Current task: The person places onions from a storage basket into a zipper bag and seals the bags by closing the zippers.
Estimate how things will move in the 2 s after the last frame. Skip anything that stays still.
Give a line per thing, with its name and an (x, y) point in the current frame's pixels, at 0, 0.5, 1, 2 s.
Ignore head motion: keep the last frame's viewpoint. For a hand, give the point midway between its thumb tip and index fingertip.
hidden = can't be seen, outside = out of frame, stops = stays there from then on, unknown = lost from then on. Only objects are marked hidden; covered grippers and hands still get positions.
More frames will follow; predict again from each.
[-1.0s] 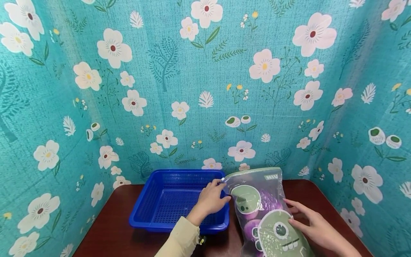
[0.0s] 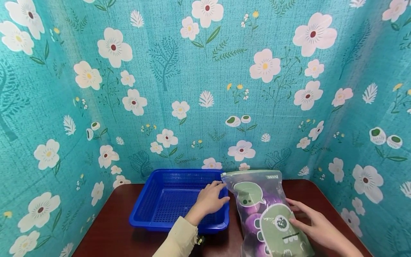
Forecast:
left hand: (231, 192) (232, 195) (234, 200) (234, 202)

